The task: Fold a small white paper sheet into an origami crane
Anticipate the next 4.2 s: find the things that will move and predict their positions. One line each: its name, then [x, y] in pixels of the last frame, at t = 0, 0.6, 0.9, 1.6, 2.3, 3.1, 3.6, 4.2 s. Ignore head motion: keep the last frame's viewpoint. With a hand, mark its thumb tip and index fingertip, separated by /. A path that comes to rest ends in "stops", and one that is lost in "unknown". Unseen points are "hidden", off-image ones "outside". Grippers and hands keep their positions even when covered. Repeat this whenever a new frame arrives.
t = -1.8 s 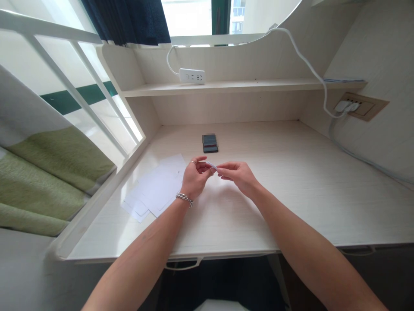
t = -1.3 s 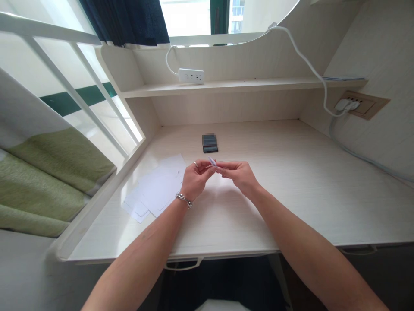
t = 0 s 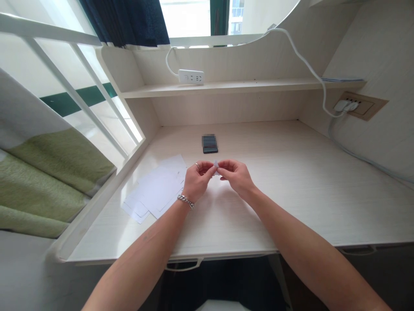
white origami paper crane: [216, 168] [216, 168] [217, 167] [219, 174] [216, 171] [217, 175] [217, 178] [214, 175]
left hand: [218, 167]/[214, 167] [218, 168]/[216, 163] [219, 170]/[215, 162] [221, 172]/[215, 165] [217, 170]/[213, 166] [218, 175]/[217, 169] [221, 177]/[217, 171] [217, 173]/[213, 166]
right hand: [216, 168]/[216, 166] [216, 169]/[216, 164] [217, 166]/[219, 163] [218, 168]/[222, 163] [217, 170]/[218, 167] [217, 172]/[218, 172] [221, 177]/[219, 179] [220, 173]/[216, 175]

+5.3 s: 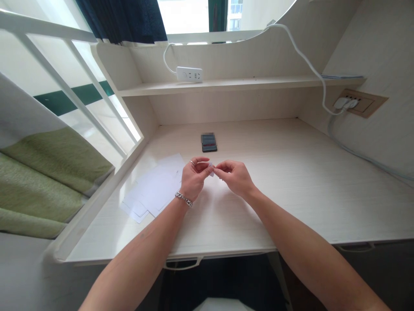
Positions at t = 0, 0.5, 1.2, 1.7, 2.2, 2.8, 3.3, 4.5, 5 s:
left hand: [216, 167]/[209, 161] [215, 166]/[207, 161] [216, 169]/[210, 161] [218, 171]/[211, 163] [219, 172]/[214, 167] [218, 173]/[211, 171] [217, 174]/[210, 172] [214, 163]/[209, 167] [215, 172]/[213, 170]
right hand: [214, 170]/[216, 172] [215, 166]/[215, 170] [216, 166]/[216, 170] [216, 167]/[215, 170] [218, 166]/[217, 170] [219, 166]/[218, 171] [218, 167]/[218, 171] [224, 159]/[225, 162] [221, 173]/[220, 175]

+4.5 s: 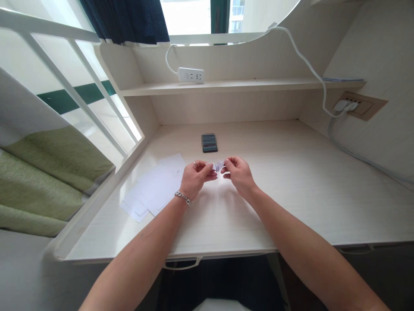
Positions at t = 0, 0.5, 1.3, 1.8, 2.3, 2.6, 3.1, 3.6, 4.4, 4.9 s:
white origami paper crane: [218, 167] [217, 172] [217, 174] [218, 167] [219, 165] [219, 164] [221, 166] [225, 159] [218, 160] [220, 160]
left hand: [214, 163]/[210, 167] [216, 172]/[214, 170] [218, 173]/[215, 180] [216, 165]/[215, 172] [215, 164]/[214, 171] [214, 164]/[212, 170] [218, 165]/[216, 173] [205, 159]/[204, 167] [213, 161]/[209, 169] [217, 164]/[213, 170]
right hand: [225, 159]/[226, 162] [221, 174]/[220, 175] [217, 172]/[221, 180] [222, 164]/[223, 170] [226, 160]/[226, 170] [227, 158]/[230, 168] [226, 157]/[229, 168] [231, 156]/[235, 162] [219, 166]/[222, 165] [223, 165]/[223, 167]

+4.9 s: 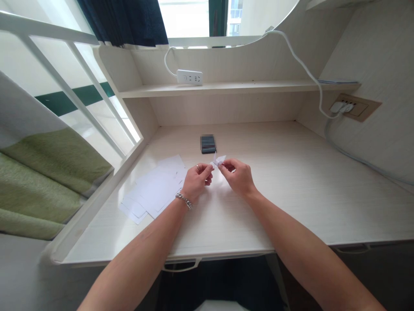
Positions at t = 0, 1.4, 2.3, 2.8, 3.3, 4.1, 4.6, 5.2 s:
white origami paper crane: [218, 162] [292, 131] [284, 126] [283, 126] [285, 126] [287, 131] stops
left hand: [215, 165]/[212, 171] [237, 161]/[232, 171] unknown
right hand: [221, 166]/[221, 168] [294, 135]/[293, 137] [286, 130]/[286, 131] [286, 131]/[286, 131] [287, 133]/[285, 133] [224, 177]/[221, 179] [224, 181]/[221, 184] [224, 183]/[221, 185]

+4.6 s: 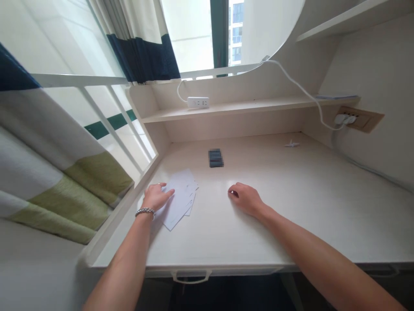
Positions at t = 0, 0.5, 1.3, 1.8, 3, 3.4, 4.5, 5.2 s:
small white paper sheet: [176, 199] [174, 202] [194, 196] [227, 198] [237, 197] [233, 193] [232, 193] [230, 190]
left hand: [173, 190]/[167, 187] [180, 199]/[170, 195] [197, 181]/[196, 183] [219, 186]/[218, 184] [226, 204]/[229, 206] [226, 201]/[227, 202] [223, 193]/[218, 191] [222, 193]/[218, 193]
right hand: [232, 193]/[229, 196] [232, 195]/[230, 197] [231, 189]/[229, 193] [236, 189]/[234, 190] [245, 193]/[242, 187] [244, 200]/[240, 201] [244, 191]/[245, 191] [241, 190]/[245, 192]

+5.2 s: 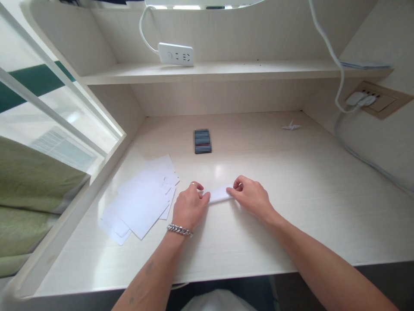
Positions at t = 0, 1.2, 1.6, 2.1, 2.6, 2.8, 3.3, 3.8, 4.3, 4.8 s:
left hand: [208, 193]/[203, 192] [206, 193]/[203, 193] [206, 193]/[202, 193] [207, 193]/[203, 196] [206, 193]/[203, 196] [206, 193]/[203, 196] [208, 193]/[210, 195] [214, 195]/[210, 193] [210, 214]/[213, 204] [217, 218]/[218, 208]
right hand: [231, 188]/[235, 190] [232, 188]/[235, 190] [232, 188]/[235, 190] [232, 188]/[235, 190] [232, 188]/[235, 190] [232, 188]/[235, 190] [232, 187]/[230, 188] [217, 221]/[215, 201] [219, 221]/[216, 201] [239, 209]/[235, 199]

